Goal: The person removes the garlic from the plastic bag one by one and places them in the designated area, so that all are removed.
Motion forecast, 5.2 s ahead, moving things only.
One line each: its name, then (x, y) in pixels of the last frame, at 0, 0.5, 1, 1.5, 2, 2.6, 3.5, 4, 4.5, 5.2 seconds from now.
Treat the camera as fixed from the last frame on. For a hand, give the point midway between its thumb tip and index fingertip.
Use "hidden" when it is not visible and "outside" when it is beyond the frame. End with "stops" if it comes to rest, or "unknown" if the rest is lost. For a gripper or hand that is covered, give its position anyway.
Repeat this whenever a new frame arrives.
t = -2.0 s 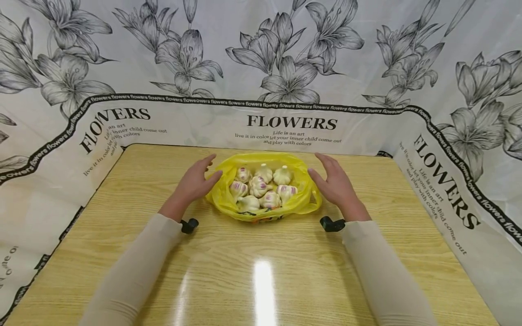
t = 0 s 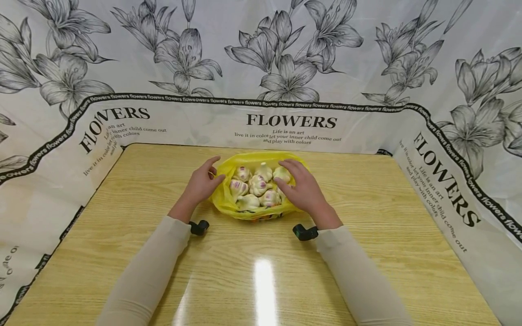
white garlic bulb: (249, 203) (249, 203) (249, 203) (249, 203) (249, 203) (249, 203) (246, 204) (247, 201) (254, 193) (277, 177)
right hand: (285, 171) (272, 175) (267, 177) (263, 180) (258, 186) (249, 194) (251, 201) (252, 199) (259, 192) (281, 178)

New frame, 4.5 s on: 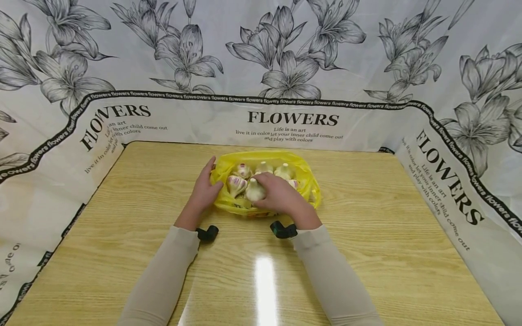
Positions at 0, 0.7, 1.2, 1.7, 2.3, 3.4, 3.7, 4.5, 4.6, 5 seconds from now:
white garlic bulb: (255, 191) (279, 175) (300, 166) (318, 163) (331, 164) (340, 180) (342, 182) (335, 183) stops
right hand: (261, 190) (282, 176) (303, 167) (320, 161) (335, 161) (345, 176) (346, 178) (348, 175) (348, 174) (346, 166)

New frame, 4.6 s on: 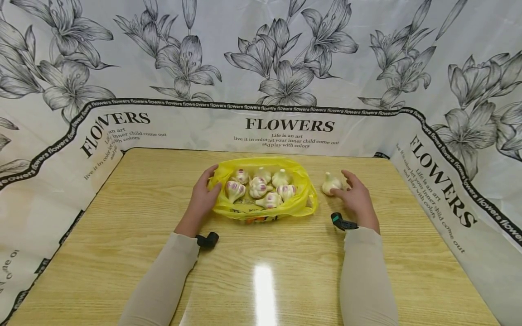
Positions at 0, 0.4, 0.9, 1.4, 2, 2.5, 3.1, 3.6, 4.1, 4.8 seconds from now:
right hand: (344, 178) (342, 170) (319, 162) (299, 169) (286, 181) (278, 189) (273, 197) (273, 201) (271, 204) (271, 200)

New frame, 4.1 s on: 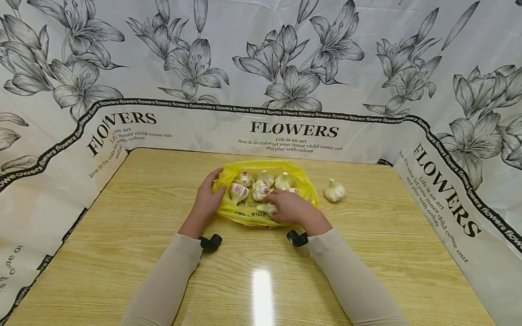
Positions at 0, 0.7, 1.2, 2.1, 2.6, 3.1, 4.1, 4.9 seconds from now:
long-stemmed garlic bulb: (270, 208) (270, 204) (279, 194) (310, 186) (323, 185) (332, 187) (347, 204) (347, 206)
right hand: (275, 208) (275, 203) (283, 195) (312, 187) (325, 184) (335, 187) (349, 201) (350, 204)

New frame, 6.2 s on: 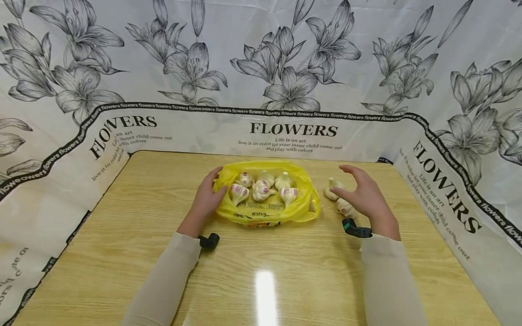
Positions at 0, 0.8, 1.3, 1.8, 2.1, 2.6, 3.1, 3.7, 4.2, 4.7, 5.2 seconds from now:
round purple-streaked garlic bulb: (261, 191) (261, 191) (261, 191) (261, 191) (261, 191) (258, 191) (258, 193) (261, 193) (264, 192) (272, 189) (287, 185)
right hand: (344, 177) (301, 176) (288, 179) (273, 183) (266, 187) (262, 189) (263, 191) (266, 192) (268, 191) (276, 188) (292, 184)

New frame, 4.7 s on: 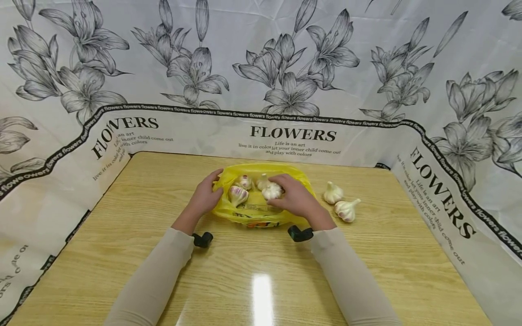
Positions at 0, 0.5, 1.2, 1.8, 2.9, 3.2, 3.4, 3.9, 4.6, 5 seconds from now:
round purple-streaked garlic bulb: (272, 191) (286, 187) (310, 190) (331, 188) (364, 183) (365, 185) (366, 188) (367, 191) (362, 195) (354, 198)
right hand: (275, 190) (291, 187) (313, 187) (335, 185) (368, 178) (369, 181) (369, 183) (370, 186) (368, 191) (361, 193)

